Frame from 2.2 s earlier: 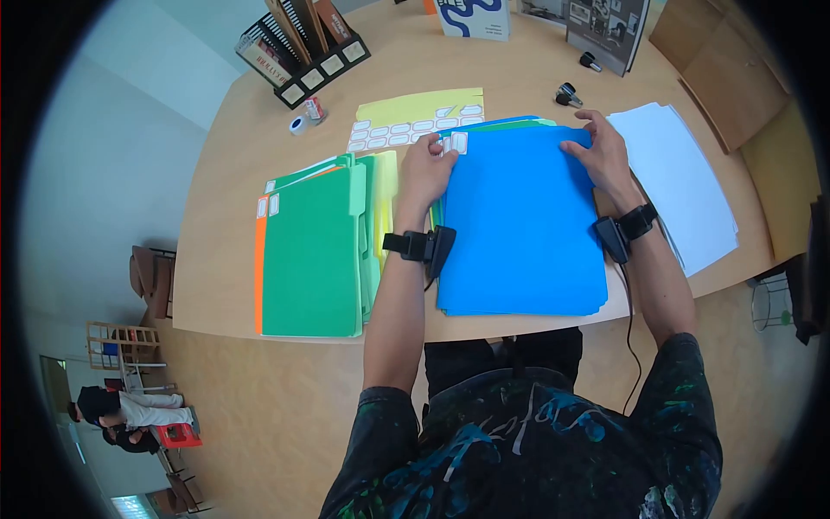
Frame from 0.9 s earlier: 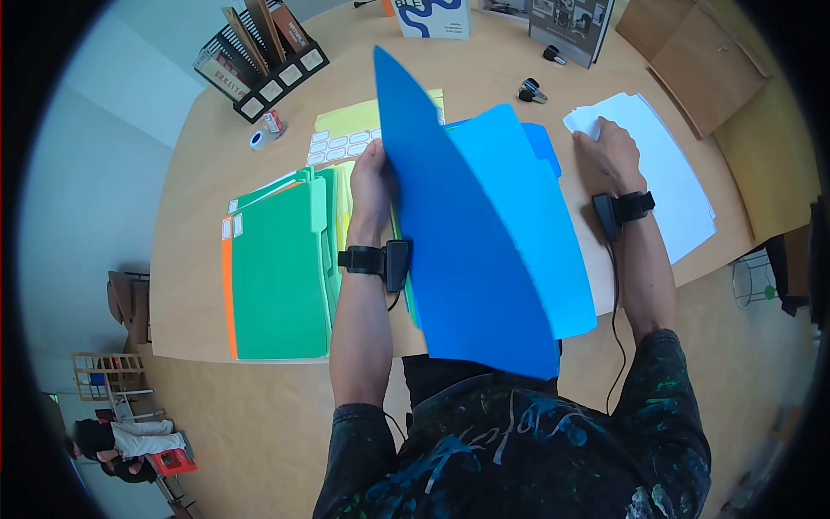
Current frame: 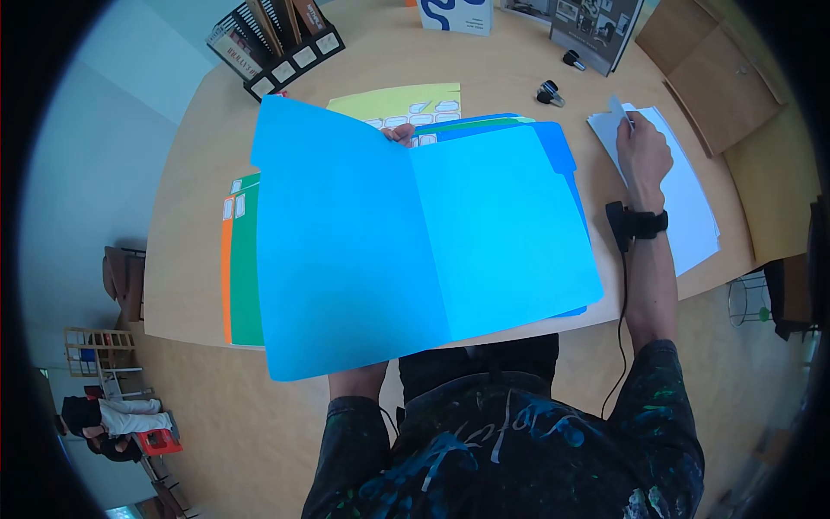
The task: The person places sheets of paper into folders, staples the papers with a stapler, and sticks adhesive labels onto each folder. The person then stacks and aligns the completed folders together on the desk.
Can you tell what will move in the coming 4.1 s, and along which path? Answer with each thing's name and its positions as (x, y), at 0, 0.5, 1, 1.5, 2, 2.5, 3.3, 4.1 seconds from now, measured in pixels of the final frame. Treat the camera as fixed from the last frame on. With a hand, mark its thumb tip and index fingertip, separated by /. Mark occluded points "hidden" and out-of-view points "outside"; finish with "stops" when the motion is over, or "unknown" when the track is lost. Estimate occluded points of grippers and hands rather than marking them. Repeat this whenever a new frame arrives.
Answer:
blue folder: (429, 241) (417, 239) (415, 232) (419, 241) (422, 239) stops
white paper sheet: (668, 182) (498, 185) (501, 221) (504, 237) stops
small black stapler: (550, 93) (550, 93) (550, 93) (550, 93) (550, 93) (550, 93) (436, 121) (561, 89)
left hand: (394, 132)/(401, 135) (385, 140)/(391, 143) (391, 140)/(398, 142) (392, 138)/(398, 138) (386, 141)/(393, 139) (385, 137)/(394, 139) (374, 144)/(388, 141) (376, 140)/(394, 135)
right hand: (625, 122)/(627, 119) (540, 250)/(526, 242) (524, 231)/(517, 167) (519, 212)/(505, 159) (524, 223)/(517, 167) (562, 103)/(568, 86) (435, 142)/(438, 116) (551, 88)/(571, 73)

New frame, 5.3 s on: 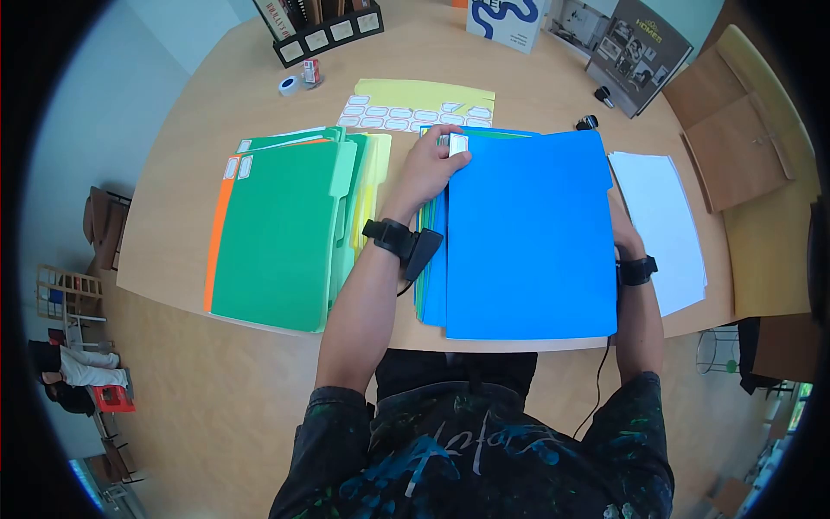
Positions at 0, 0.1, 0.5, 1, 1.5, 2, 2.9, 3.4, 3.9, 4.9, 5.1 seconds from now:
blue folder: (532, 236) (530, 236) (521, 244) (515, 245) (503, 257) (507, 248) (315, 156) (273, 209) stops
left hand: (471, 155)/(462, 132) (470, 155)/(461, 132) (470, 158)/(463, 131) (467, 157)/(462, 130) (453, 141)/(457, 130) (471, 156)/(466, 141) (217, 102)/(200, 78) (228, 165)/(219, 154) (467, 148)/(453, 141) (452, 149)/(446, 137) (449, 142)/(439, 122)
right hand: (575, 198)/(571, 181) (588, 171)/(586, 156) (502, 129)/(501, 111) (485, 131)/(485, 117) (462, 154)/(474, 142) (518, 143)/(519, 137) (572, 142)/(561, 152) (565, 147)/(559, 151) (563, 154)/(559, 154) (572, 150)/(575, 139) (579, 145)/(576, 142)

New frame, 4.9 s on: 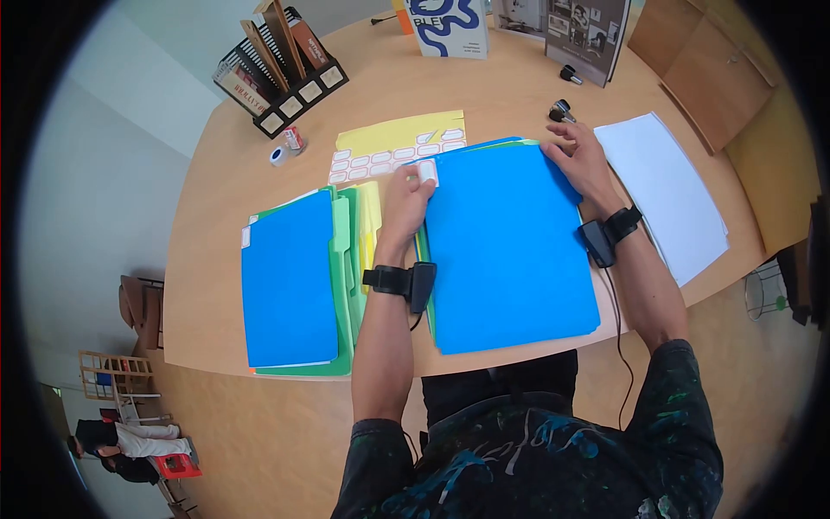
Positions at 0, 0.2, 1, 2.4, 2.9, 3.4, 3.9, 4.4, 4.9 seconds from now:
blue folder: (508, 247) (507, 245) (518, 242) (455, 258) (457, 256) (441, 257) (448, 259) stops
white paper sheet: (668, 195) (668, 195) (668, 195) (672, 193) (518, 109) (498, 222) (517, 244) stops
left hand: (433, 179)/(426, 169) (427, 174)/(415, 157) (423, 161)/(430, 161) (375, 170)/(392, 167) (364, 178)/(380, 175) (363, 182)/(379, 179) (367, 181)/(383, 179) stops
right hand: (546, 143)/(547, 131) (550, 136)/(548, 134) (534, 165)/(530, 150) (623, 145)/(622, 143) (560, 160)/(555, 146) (531, 216)/(524, 187) (545, 248)/(519, 182) (551, 221)/(534, 158) (538, 117)/(554, 107)

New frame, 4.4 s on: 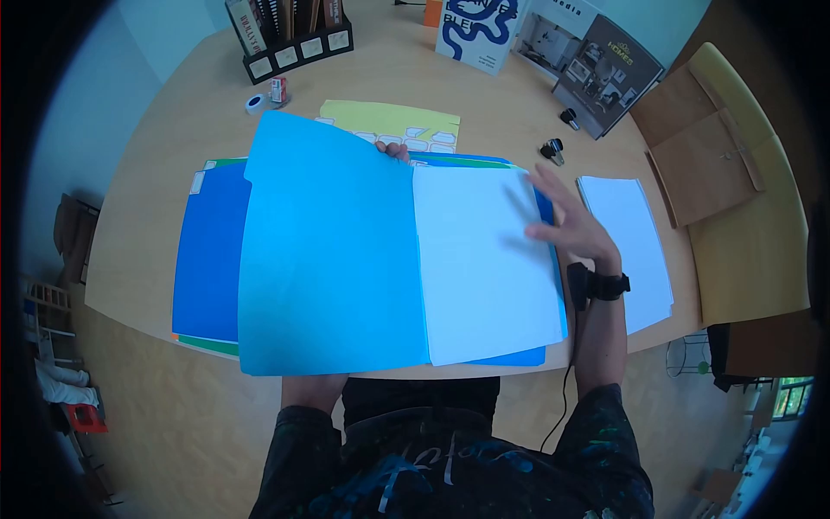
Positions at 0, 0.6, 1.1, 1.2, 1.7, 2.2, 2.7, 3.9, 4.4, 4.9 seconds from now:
blue folder: (407, 259) (405, 262) (405, 261) (407, 260) (405, 259) (405, 261) (403, 259) (481, 265) (475, 270) (473, 244)
small black stapler: (552, 151) (550, 143) (461, 133) (507, 127) (555, 148) stops
left hand: (353, 156)/(370, 159) (349, 157)/(365, 159) (364, 148)/(381, 150) (365, 151)/(381, 150) (365, 152)/(383, 149) (366, 152)/(384, 149) (407, 146)/(416, 142) (434, 183)/(423, 165) (427, 167)/(425, 169) (435, 178)/(430, 159)
right hand: (524, 250)/(522, 186) (532, 147)/(548, 143) (456, 149)/(466, 130) (493, 138)/(506, 127) (540, 150)/(553, 148) (518, 217)/(516, 186) (511, 241)/(506, 201) (453, 164)/(457, 134) (431, 176)/(437, 155) (525, 166)/(529, 160)

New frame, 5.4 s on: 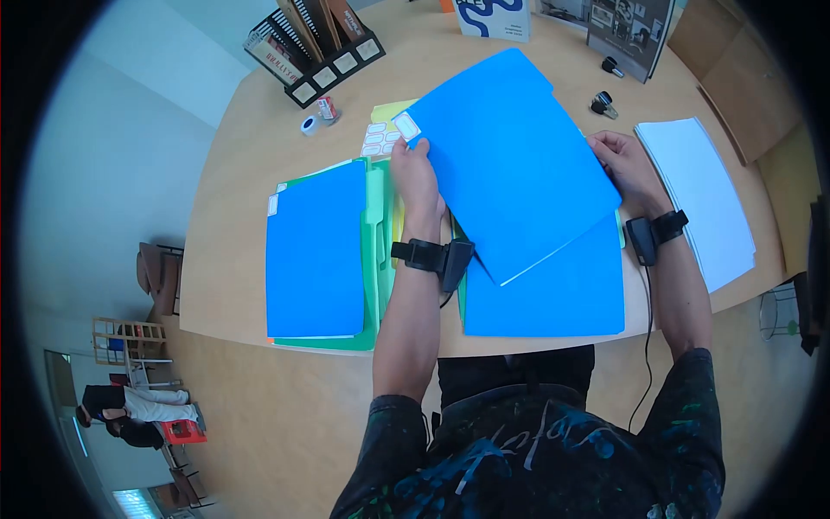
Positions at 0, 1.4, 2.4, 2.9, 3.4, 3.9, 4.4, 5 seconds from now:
blue folder: (512, 163) (287, 267) stops
blue folder: (558, 288) (558, 288) (546, 231) (547, 235) (569, 226) (468, 248) (478, 247) (481, 244)
left hand: (422, 135)/(416, 124) (462, 151)/(442, 148) (478, 151)/(466, 133) (481, 150)/(472, 146) (471, 142)/(481, 146) (441, 134)/(443, 144) (463, 140)/(458, 147) (445, 144)/(439, 149)
right hand: (590, 140)/(584, 148) (586, 145)/(582, 150) (612, 129)/(597, 122) (592, 150)/(577, 142) (579, 163)/(572, 145) (612, 140)/(614, 129) (657, 150)/(664, 158) (666, 126)/(671, 128)

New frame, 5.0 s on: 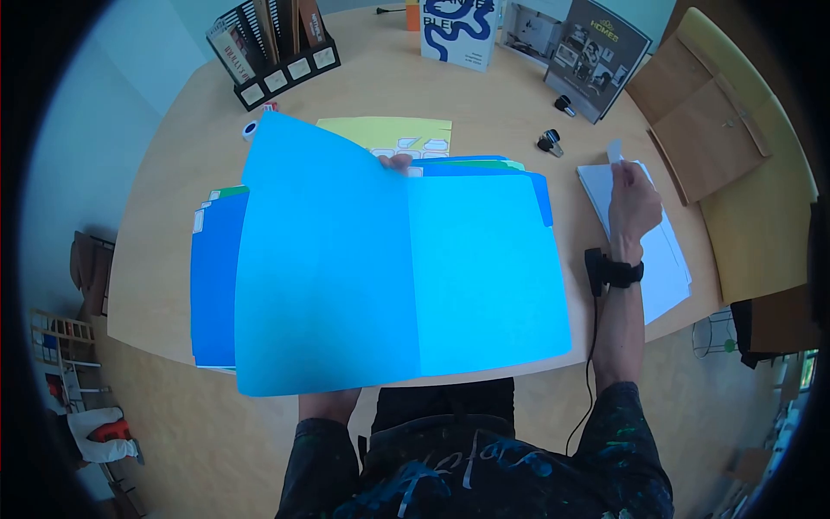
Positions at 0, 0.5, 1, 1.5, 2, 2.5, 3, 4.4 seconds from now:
blue folder: (412, 272) (393, 272) (400, 274) (402, 274) (400, 273) (400, 274) (399, 272) (499, 273)
white paper sheet: (642, 231) (468, 244) (480, 274) (484, 281) (484, 281) (484, 281) (484, 281) hidden
small black stapler: (549, 143) (549, 143) (549, 143) (549, 143) (546, 138) (431, 164) (547, 134) (549, 140)
left hand: (386, 168)/(379, 173) (372, 175)/(367, 180) (375, 171)/(372, 176) (389, 168)/(387, 174) (395, 163)/(389, 168) (372, 169)/(377, 178) (372, 165)/(387, 174) (440, 192)/(428, 170)
right hand: (612, 168)/(617, 170) (525, 305)/(518, 294) (494, 293)/(478, 232) (525, 206)/(526, 170) (532, 142)/(552, 132) (422, 186)/(429, 162) (528, 137)/(544, 132) (535, 210)/(535, 195)

